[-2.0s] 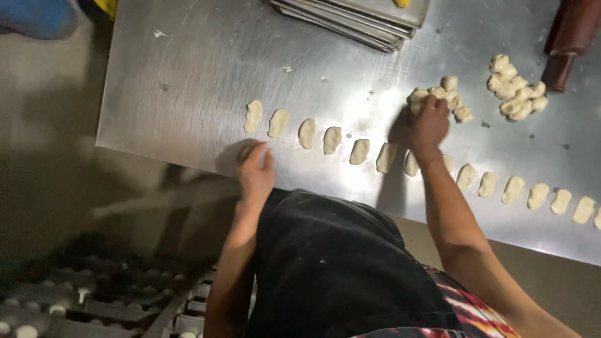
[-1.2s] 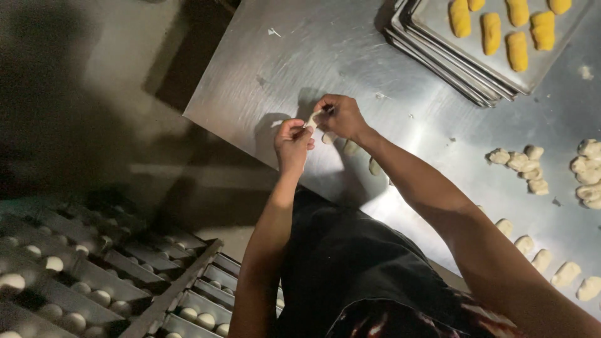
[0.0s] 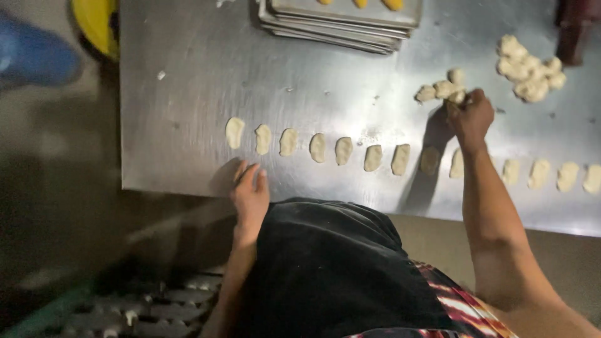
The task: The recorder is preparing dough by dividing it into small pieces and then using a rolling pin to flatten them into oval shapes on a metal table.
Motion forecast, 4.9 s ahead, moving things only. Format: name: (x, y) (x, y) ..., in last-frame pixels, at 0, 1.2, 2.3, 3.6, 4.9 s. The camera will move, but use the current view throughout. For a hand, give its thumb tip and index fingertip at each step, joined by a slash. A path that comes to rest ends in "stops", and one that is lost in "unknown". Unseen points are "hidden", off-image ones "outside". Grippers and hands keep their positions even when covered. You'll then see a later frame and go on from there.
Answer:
small pale dough piece: (457, 98) (207, 122) stops
small pale dough piece: hidden (282, 91) (173, 124) (179, 118) (179, 118)
small pale dough piece: hidden (398, 117) (398, 117) (296, 112) (159, 114)
left hand: (262, 172)/(256, 166) (197, 141)/(195, 141) (171, 134)/(171, 131) (246, 139)/(244, 128) (172, 160)/(163, 153)
right hand: (450, 101)/(462, 98) (204, 121)/(197, 114) (171, 117)/(165, 111) (306, 114)/(298, 98) (353, 87)/(351, 75)

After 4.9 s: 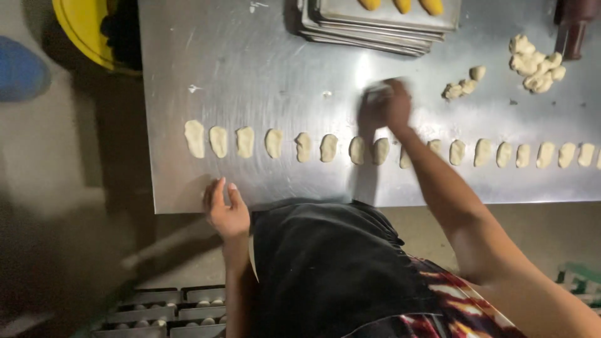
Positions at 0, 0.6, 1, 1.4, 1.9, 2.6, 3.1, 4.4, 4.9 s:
red-brown wooden rolling pin: (578, 13) (578, 13) (578, 13) (578, 13) (578, 13) (578, 13) outside outside outside
small pale dough piece: (453, 91) (279, 152) (160, 140) (144, 134) (179, 140) hidden hidden hidden hidden
left hand: (232, 184)/(223, 178) (272, 156)/(273, 145) (163, 148)/(163, 149) (188, 159)/(167, 150) (231, 203)/(227, 197) (545, 199)/(553, 187) outside/(577, 43) outside outside
right hand: (388, 93)/(386, 82) (282, 152)/(278, 142) (167, 130)/(154, 119) (179, 142)/(152, 129) (332, 175)/(321, 167) (493, 299)/(490, 291) (567, 274)/(560, 265) outside outside

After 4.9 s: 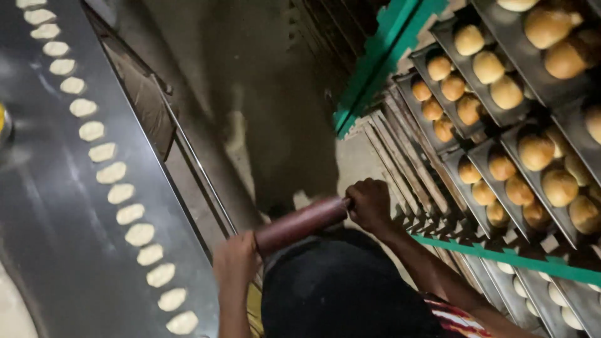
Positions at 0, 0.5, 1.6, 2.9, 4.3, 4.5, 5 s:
red-brown wooden rolling pin: (300, 224) (280, 91) outside outside outside outside outside
left hand: (255, 248)/(251, 242) (237, 103)/(233, 94) outside outside outside outside/(16, 3) (15, 6)/(17, 15)
right hand: (349, 205)/(350, 198) (325, 96)/(332, 99) outside outside outside outside outside

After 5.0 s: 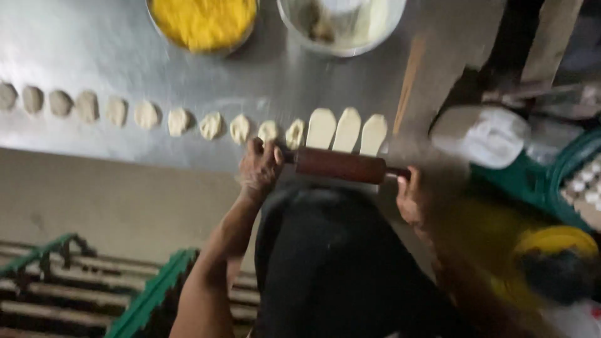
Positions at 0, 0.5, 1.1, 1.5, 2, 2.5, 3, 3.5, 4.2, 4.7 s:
red-brown wooden rolling pin: (340, 166) (324, 111) (297, 109) (258, 154) (236, 169) (212, 141) (197, 74) (150, 125) (112, 120) (82, 142)
left hand: (279, 151)/(273, 145) (258, 124)/(252, 113) (245, 144)/(233, 123) (191, 136)/(181, 135) (167, 145)/(162, 141) (140, 124)/(139, 116) (132, 83)/(126, 78) (78, 107)/(68, 101) (35, 98)/(27, 98) (11, 122)/(10, 124)
right hand: (400, 178)/(409, 168) (394, 132)/(404, 135) (369, 122)/(382, 133) (323, 163)/(333, 154) (299, 167)/(309, 161) (279, 149)/(290, 140) (269, 73)/(290, 97) (216, 132)/(233, 126) (179, 127)/(198, 125) (147, 153)/(164, 145)

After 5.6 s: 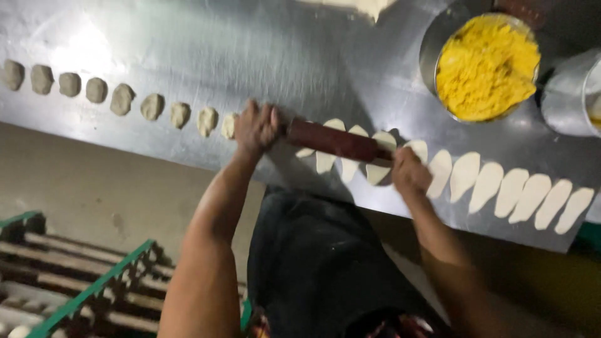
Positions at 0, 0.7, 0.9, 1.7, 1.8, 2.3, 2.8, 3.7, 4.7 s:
red-brown wooden rolling pin: (332, 141) (311, 128) (296, 141) (251, 165) (242, 157) (235, 145) (231, 87) (161, 136) (126, 95)
left hand: (275, 112)/(269, 108) (251, 98)/(246, 91) (236, 110)/(229, 97) (186, 137)/(184, 132) (178, 126)/(175, 122) (169, 120)/(166, 112) (158, 72)/(154, 63) (85, 102)/(83, 101) (50, 63)/(46, 66)
right hand: (398, 150)/(401, 155) (379, 137)/(382, 149) (366, 156)/(373, 157) (314, 179)/(328, 174) (306, 187)/(320, 179) (297, 164)/(310, 160) (301, 112)/(312, 135) (228, 157)/(244, 150) (195, 115)/(211, 118)

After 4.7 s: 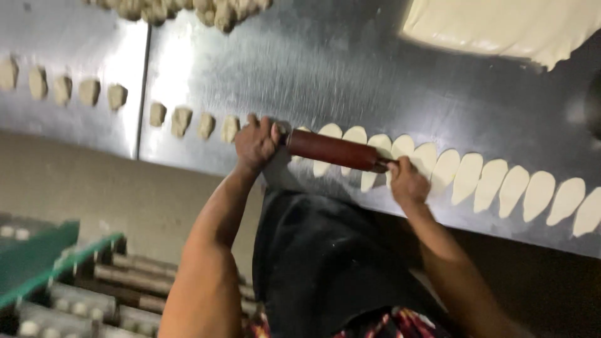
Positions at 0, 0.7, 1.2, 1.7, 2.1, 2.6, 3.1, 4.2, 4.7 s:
red-brown wooden rolling pin: (332, 150) (300, 142) (274, 168) (267, 152) (250, 131) (222, 159) (207, 142) (168, 108) (119, 145)
left hand: (276, 126)/(267, 127) (241, 114)/(233, 114) (212, 144)/(206, 145) (205, 126)/(201, 122) (186, 99)/(179, 100) (158, 138)/(156, 140) (136, 117)/(132, 115) (92, 65)/(88, 70) (47, 112)/(45, 116)
right hand: (393, 165)/(400, 166) (362, 160)/(370, 159) (337, 186)/(348, 180) (330, 164)/(339, 162) (319, 144)/(327, 147) (285, 171)/(296, 163) (277, 156)/(285, 155) (242, 109)/(254, 127) (189, 156)/(202, 151)

